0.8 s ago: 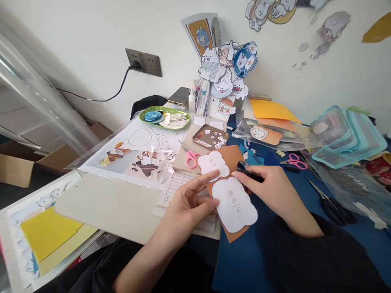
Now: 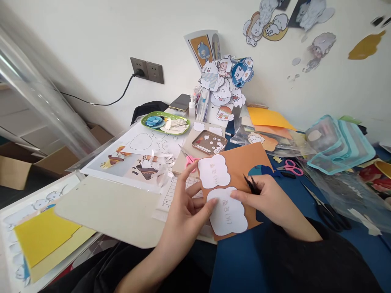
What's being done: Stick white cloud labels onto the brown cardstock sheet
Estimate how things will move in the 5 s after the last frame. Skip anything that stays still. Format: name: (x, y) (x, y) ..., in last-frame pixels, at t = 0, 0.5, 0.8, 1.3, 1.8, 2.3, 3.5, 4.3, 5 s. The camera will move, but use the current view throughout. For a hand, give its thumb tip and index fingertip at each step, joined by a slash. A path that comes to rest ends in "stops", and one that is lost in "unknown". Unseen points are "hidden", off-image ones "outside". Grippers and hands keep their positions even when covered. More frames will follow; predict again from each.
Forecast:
brown cardstock sheet: (239, 187) (243, 181) (247, 177) (250, 178) (243, 174) (243, 176) (238, 187) (206, 165) (210, 164)
large white cloud label: (227, 212) (231, 201) (231, 197) (229, 195) (224, 190) (221, 193) (228, 215) (230, 192) (232, 188)
black tweezers: (252, 186) (259, 177) (263, 177) (261, 185) (255, 181) (254, 181) (259, 179) (261, 185) (271, 178)
left hand: (218, 195)/(200, 165) (222, 199)/(212, 175) (221, 200)/(203, 167) (219, 197)/(225, 189) (218, 196)/(222, 185) (227, 210)/(229, 192) (220, 193)/(222, 197) (209, 186)/(201, 179) (208, 188)/(201, 176)
right hand: (229, 190)/(245, 199) (234, 183)/(238, 190) (236, 178)/(249, 191) (230, 192)/(262, 194) (228, 202)/(233, 196) (232, 184)/(258, 194) (244, 183)/(251, 196) (237, 187)/(245, 194) (250, 171)/(254, 187)

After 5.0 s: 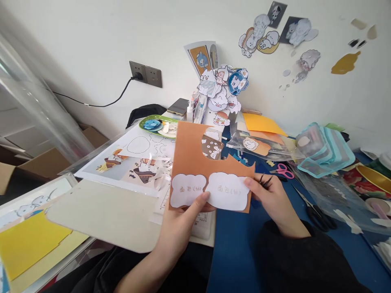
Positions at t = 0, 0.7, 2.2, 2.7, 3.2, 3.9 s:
brown cardstock sheet: (206, 168) (203, 166) (262, 129) stops
large white cloud label: (228, 192) (223, 186) (256, 129) stops
clear plastic bag with cartoon sticker: (263, 147) (263, 147) (247, 144) (248, 144) (248, 147) (254, 145)
right hand: (246, 175)/(249, 191) (254, 181)/(241, 184) (264, 139)/(269, 143) (248, 144)/(257, 139) (255, 144)/(258, 143) (227, 139)/(224, 140)

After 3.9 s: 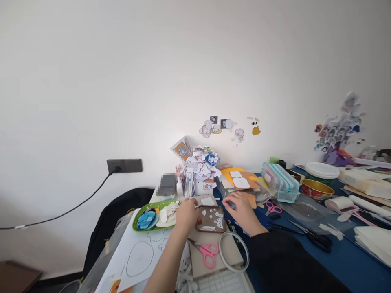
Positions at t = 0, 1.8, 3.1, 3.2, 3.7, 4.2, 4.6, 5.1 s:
left hand: (200, 206)/(197, 203) (211, 191)/(217, 191) (198, 212)/(195, 207) (197, 210)/(194, 206) (197, 204)/(193, 199) (196, 205)/(192, 200) stops
right hand: (227, 202)/(225, 204) (223, 215)/(227, 217) (227, 226)/(231, 231) (231, 212)/(232, 218) (229, 194)/(230, 184) (229, 196)/(231, 184) (230, 192)/(230, 183) (230, 192)/(230, 184)

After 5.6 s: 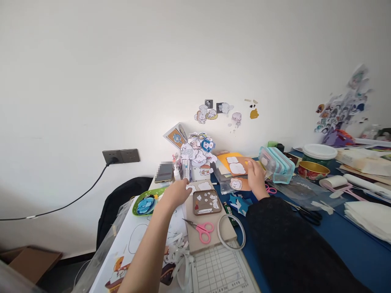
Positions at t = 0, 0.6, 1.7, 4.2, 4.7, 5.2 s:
left hand: (192, 190)/(189, 186) (191, 188)/(188, 184) (199, 197)/(197, 193) unknown
right hand: (242, 165)/(244, 160) (249, 168)/(252, 164) (218, 196)/(219, 203) outside/(224, 279) (250, 171)/(252, 168) (251, 168)/(253, 164)

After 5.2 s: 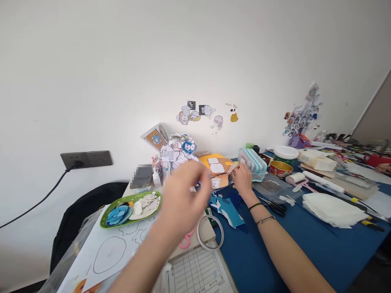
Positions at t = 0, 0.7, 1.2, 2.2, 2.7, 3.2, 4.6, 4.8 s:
clear plastic bag with cartoon sticker: (222, 179) (225, 175) (225, 175) (227, 169) (225, 176) (224, 179) (224, 174) (223, 171)
left hand: (221, 182)/(220, 179) (219, 187)/(216, 180) (218, 186)/(215, 179) (213, 176)/(214, 173) (221, 192)/(219, 189) (222, 195)/(219, 186) (222, 194)/(220, 180) (221, 192)/(219, 177)
right hand: (231, 170)/(233, 165) (231, 172)/(232, 167) (231, 175)/(232, 171) (236, 164)/(234, 164) (238, 171)/(238, 172) (237, 174)/(237, 175) (237, 169)/(237, 169) (237, 171)/(236, 167)

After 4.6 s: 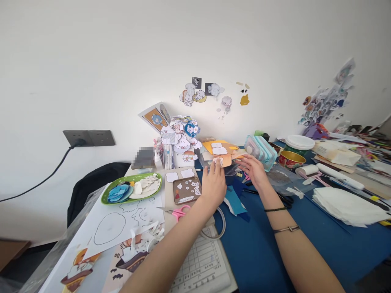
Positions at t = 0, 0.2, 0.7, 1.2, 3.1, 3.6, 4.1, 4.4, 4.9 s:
right hand: (243, 157)/(242, 156) (242, 158)/(241, 154) (241, 164)/(237, 155) (234, 168)/(227, 155) unknown

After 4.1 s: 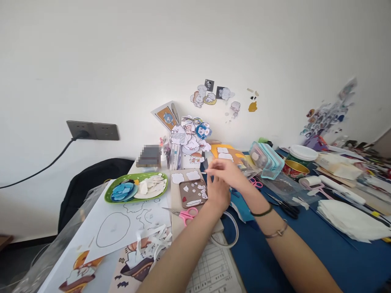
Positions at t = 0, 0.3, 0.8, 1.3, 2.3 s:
clear plastic bag with cartoon sticker: (242, 168) (235, 169) (236, 169) (235, 169) (237, 160)
left hand: (231, 186)/(228, 176) (230, 183)/(227, 175) (226, 185)/(227, 174) (226, 185)/(228, 174) (227, 178)/(233, 163)
right hand: (208, 173)/(210, 174) (244, 176)/(244, 178) (236, 172)/(235, 171) unknown

